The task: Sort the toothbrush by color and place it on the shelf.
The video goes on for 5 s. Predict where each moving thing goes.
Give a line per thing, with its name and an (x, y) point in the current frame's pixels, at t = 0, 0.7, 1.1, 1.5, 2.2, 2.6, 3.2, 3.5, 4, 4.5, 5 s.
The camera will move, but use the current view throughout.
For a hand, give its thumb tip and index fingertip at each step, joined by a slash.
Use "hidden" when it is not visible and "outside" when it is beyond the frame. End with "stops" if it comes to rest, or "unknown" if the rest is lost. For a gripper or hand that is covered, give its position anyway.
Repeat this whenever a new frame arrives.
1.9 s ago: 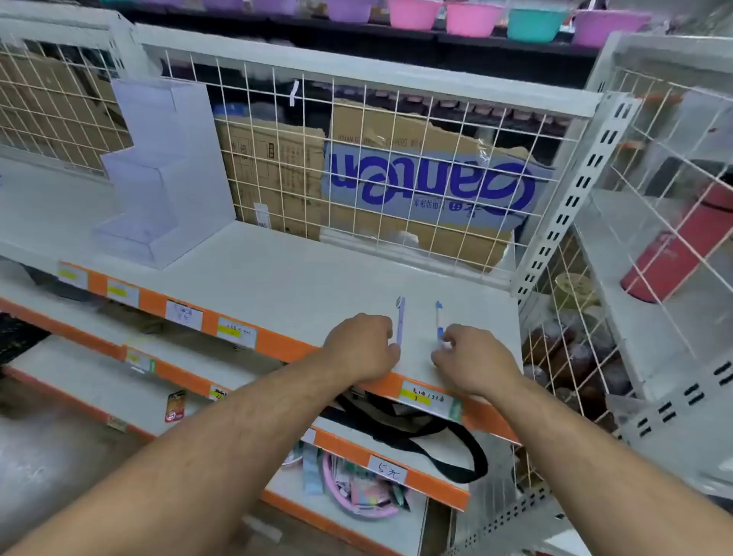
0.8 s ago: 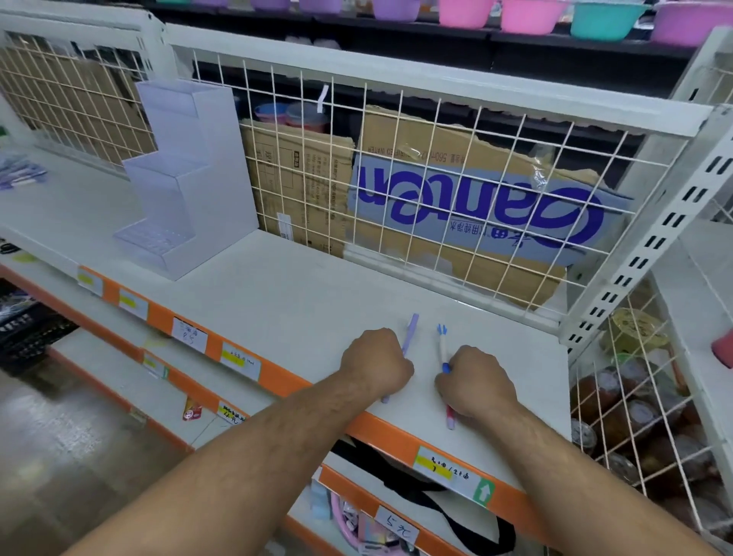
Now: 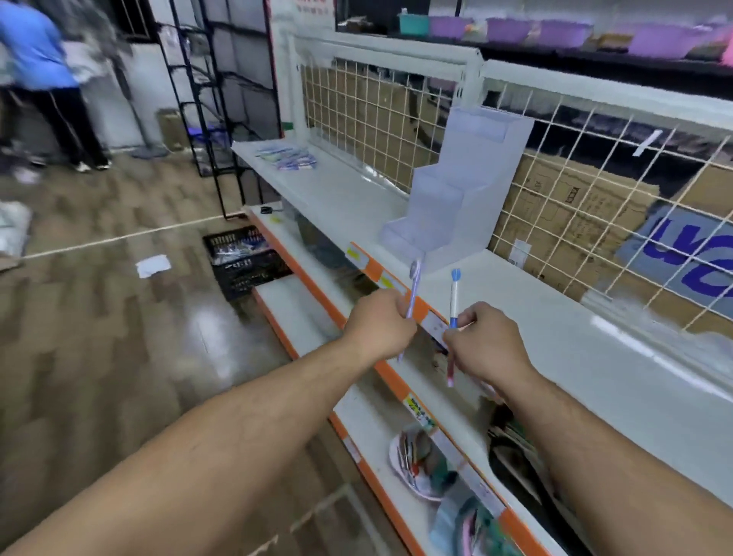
purple toothbrush: (409, 307) (297, 228) (279, 201) (245, 176) (255, 149) (275, 138) (300, 152) (308, 162) (326, 172) (328, 177) (315, 172)
white, blue and pink toothbrush: (452, 327) (321, 218) (294, 188) (240, 152) (244, 119) (256, 108) (259, 110) (269, 121) (298, 139) (308, 143) (290, 132)
left hand: (404, 320)/(405, 321) (295, 242)/(294, 238) (277, 215)/(278, 212) (244, 186)/(245, 184) (254, 155)/(256, 154) (274, 143)/(275, 145) (297, 155)/(299, 157) (306, 165)/(307, 167) (322, 174)/(321, 179) (325, 182)/(325, 180) (312, 175)/(312, 173)
right hand: (451, 329)/(457, 326) (334, 241)/(338, 237) (310, 213)/(312, 210) (270, 182)/(272, 180) (277, 153)/(280, 152) (290, 145)/(293, 143) (305, 161)/(309, 160) (314, 174)/(318, 174) (339, 195)/(341, 195) (346, 194)/(348, 197) (334, 178)/(341, 180)

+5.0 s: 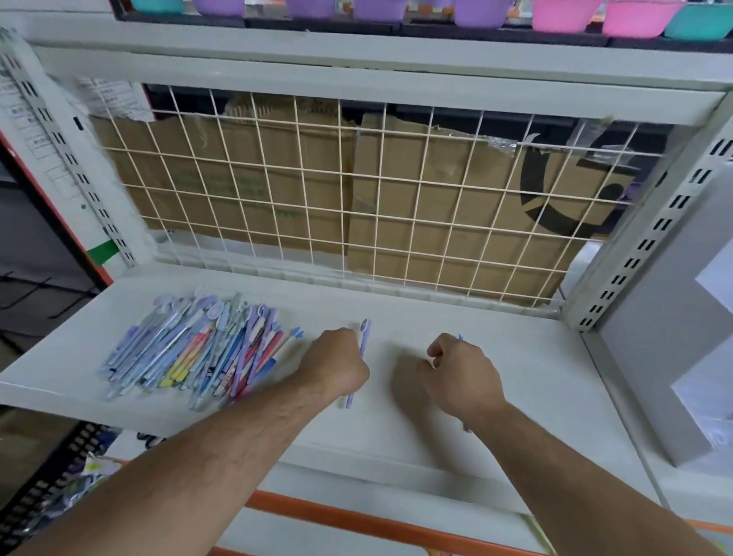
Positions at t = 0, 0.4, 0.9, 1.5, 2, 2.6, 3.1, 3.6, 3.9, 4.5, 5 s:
red toothbrush: hidden hidden hidden hidden hidden hidden hidden (355, 353) (424, 367) (582, 395) (593, 394)
white, blue and pink toothbrush: (270, 363) (270, 363) (270, 363) (270, 363) (276, 336) (284, 333) (305, 342) (331, 353) (404, 367) (530, 395) (543, 391)
white, blue and orange toothbrush: hidden hidden hidden hidden hidden hidden (246, 401) (330, 386) (403, 399) (518, 412) (529, 408)
purple toothbrush: hidden hidden hidden hidden (262, 362) (282, 331) (289, 333) (346, 317) (414, 329) (515, 344) (523, 340)
left hand: (348, 370)/(351, 368) (335, 377)/(336, 389) (342, 386)/(346, 382) (273, 352)/(261, 335) (262, 365)/(263, 337) (279, 368)/(277, 344) (271, 362)/(282, 334) (349, 345)/(350, 356) (420, 360)/(422, 370) (522, 375)/(520, 390) (532, 371)/(529, 383)
right hand: (426, 359)/(430, 351) (414, 360)/(420, 355) (410, 367)/(417, 363) (351, 350)/(359, 337) (344, 351)/(352, 342) (345, 355)/(354, 348) (345, 357)/(352, 356) (346, 360)/(360, 358) (421, 375)/(425, 376) (591, 414)/(582, 408) (608, 395)/(601, 405)

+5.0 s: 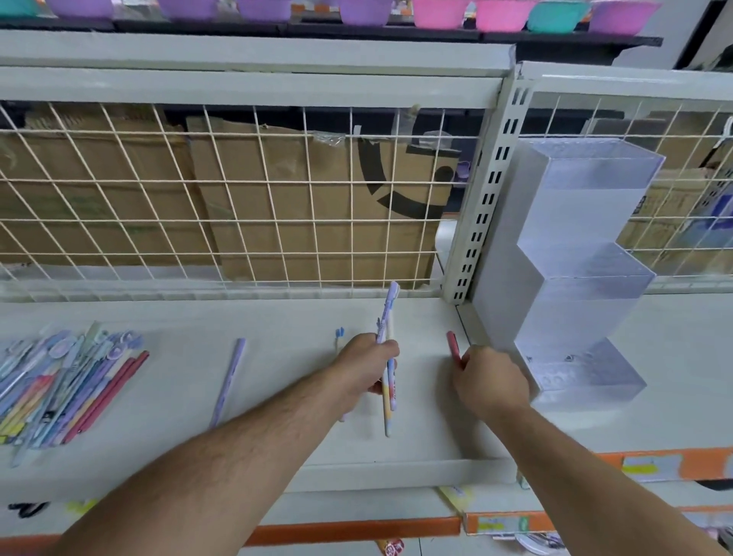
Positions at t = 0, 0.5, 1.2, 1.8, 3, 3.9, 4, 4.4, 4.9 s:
white, blue and pink toothbrush: (392, 369) (371, 365) (343, 386) (339, 369) (331, 359) stops
white, blue and orange toothbrush: (385, 387) (366, 396) (284, 394) (285, 391) (318, 366) (323, 358) stops
purple toothbrush: (384, 323) (363, 325) (285, 334) (288, 329) (246, 328) (244, 361) (245, 365) (252, 381) (241, 383)
left hand: (395, 350)/(392, 363) (373, 353)/(378, 365) (285, 349)/(300, 363) (293, 350)/(304, 357) (238, 344)/(244, 351) (234, 376)/(247, 379) (232, 383)/(248, 371) (194, 377)/(209, 367) (178, 376)/(186, 369)
right hand: (467, 360)/(465, 370) (364, 375)/(378, 375) (336, 382)/(339, 386) (348, 377)/(344, 386) (319, 380)/(324, 385) (248, 363)/(257, 376) (241, 361)/(252, 375) (253, 375)/(252, 387) (247, 372)/(248, 393)

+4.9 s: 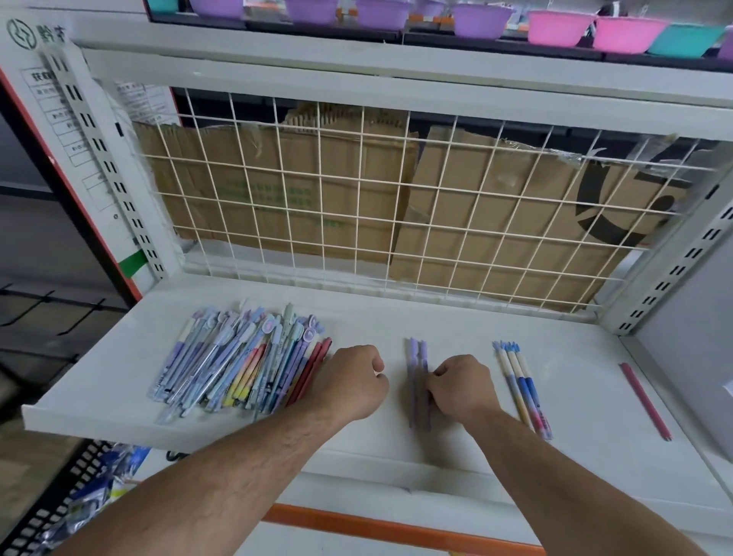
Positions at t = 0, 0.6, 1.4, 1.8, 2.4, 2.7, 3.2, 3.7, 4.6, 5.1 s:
red toothbrush: (314, 368) (314, 368) (359, 358) (381, 354) (549, 377) (628, 397) (647, 394) stops
red toothbrush: (305, 373) (305, 373) (352, 368) (374, 365) (521, 382) (575, 393) (602, 390) (604, 387) (633, 390) (636, 402)
purple toothbrush: hidden hidden hidden (365, 397) (506, 413) (559, 420) (590, 415) (592, 415) (592, 411) (576, 410)
white and orange toothbrush: hidden hidden (341, 351) (365, 358) (528, 390) (590, 393) (630, 392) (630, 394) (627, 387) (590, 378)
left hand: (380, 368)/(381, 363) (311, 369)/(305, 362) (326, 374)/(328, 366) (375, 362)/(376, 368) (511, 376)/(513, 384) (563, 383)/(565, 389) (592, 380)/(591, 388) (595, 379)/(598, 388) (593, 383)/(593, 385) (572, 376)/(570, 381)
right hand: (436, 375)/(436, 395) (414, 357)/(410, 368) (415, 375)/(408, 390) (397, 374)/(400, 379) (549, 398)/(546, 402) (636, 411)/(627, 405) (669, 410)/(655, 399) (611, 402)/(614, 407) (666, 409)/(658, 402) (583, 415)/(582, 407)

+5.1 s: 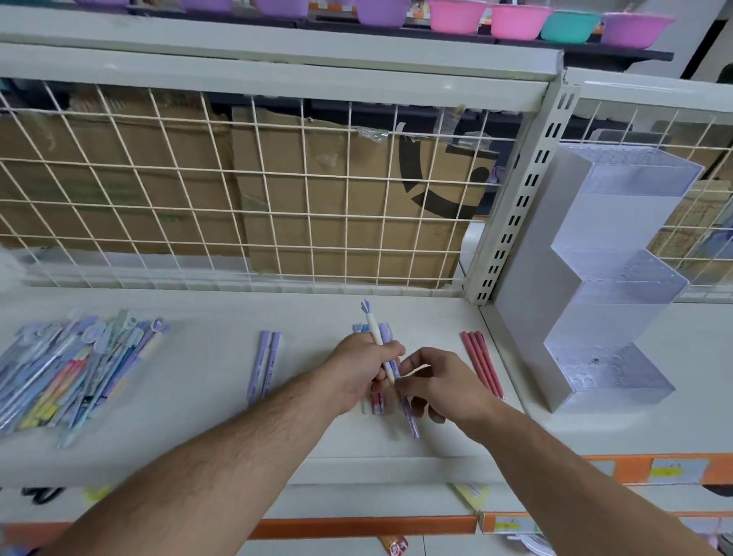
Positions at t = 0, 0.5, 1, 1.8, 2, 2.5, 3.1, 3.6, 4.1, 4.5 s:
purple toothbrush: (400, 382) (331, 386) (291, 378) (280, 338) stops
white and orange toothbrush: (381, 350) (302, 362) (202, 378) (243, 377) (271, 371) (339, 344) (328, 350) stops
white and orange toothbrush: (135, 359) (135, 359) (135, 359) (135, 359) (135, 359) (135, 359) (135, 359) (135, 359) (135, 359) (133, 329)
left hand: (400, 349)/(400, 354) (324, 354)/(324, 364) (227, 379)/(216, 371) (266, 365)/(266, 371) (295, 363)/(289, 376) (313, 363)/(316, 354) (306, 369)/(304, 356) (197, 368)/(186, 356) (135, 362)/(130, 343) (121, 370)/(133, 341)
right hand: (400, 386)/(404, 379) (327, 384)/(329, 389) (291, 368)/(291, 380) (270, 380)/(270, 383) (281, 384)/(295, 382) (356, 372)/(349, 359) (326, 364)/(334, 362) (244, 369)/(251, 352) (197, 367)/(206, 354) (187, 359)/(196, 348)

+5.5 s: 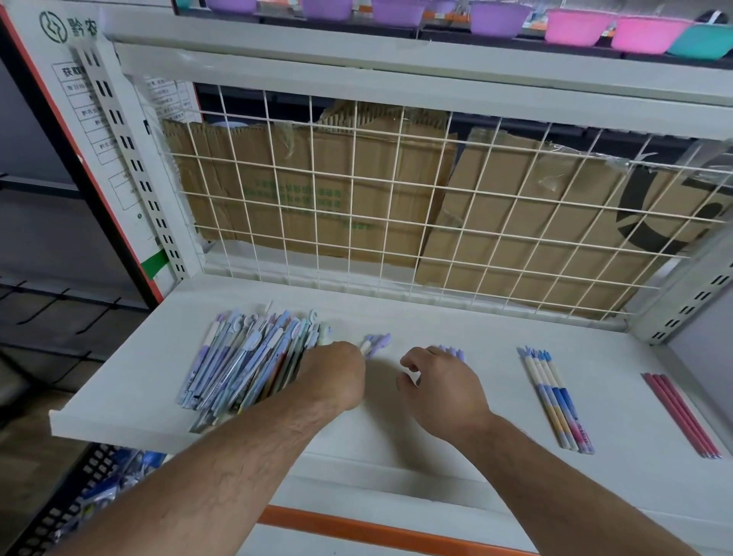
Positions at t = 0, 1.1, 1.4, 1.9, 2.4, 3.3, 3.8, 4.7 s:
white and orange toothbrush: (364, 347) (554, 391) (574, 376) (584, 407) stops
purple toothbrush: (376, 347) (490, 356) (499, 356) (512, 362) (544, 357) (470, 392) (479, 402) (479, 402)
blue toothbrush: hidden (493, 419) (504, 419) (511, 424) (481, 432) (430, 402) (489, 388) (663, 399)
pale green toothbrush: hidden (487, 426) (498, 425) (505, 427) (475, 430) (427, 408) (482, 397) (628, 425)
left hand: (337, 380)/(340, 366) (492, 383)/(492, 386) (500, 384)/(501, 388) (513, 387)/(514, 393) (495, 394)/(489, 401) (434, 371)/(434, 375) (487, 356)/(490, 364) (618, 405)/(622, 399)
right hand: (406, 373)/(404, 368) (526, 402)/(524, 381) (549, 404)/(530, 383) (537, 372)/(541, 395) (541, 360)/(536, 366) (480, 381)/(475, 388) (499, 403)/(496, 403) (686, 416)/(665, 382)

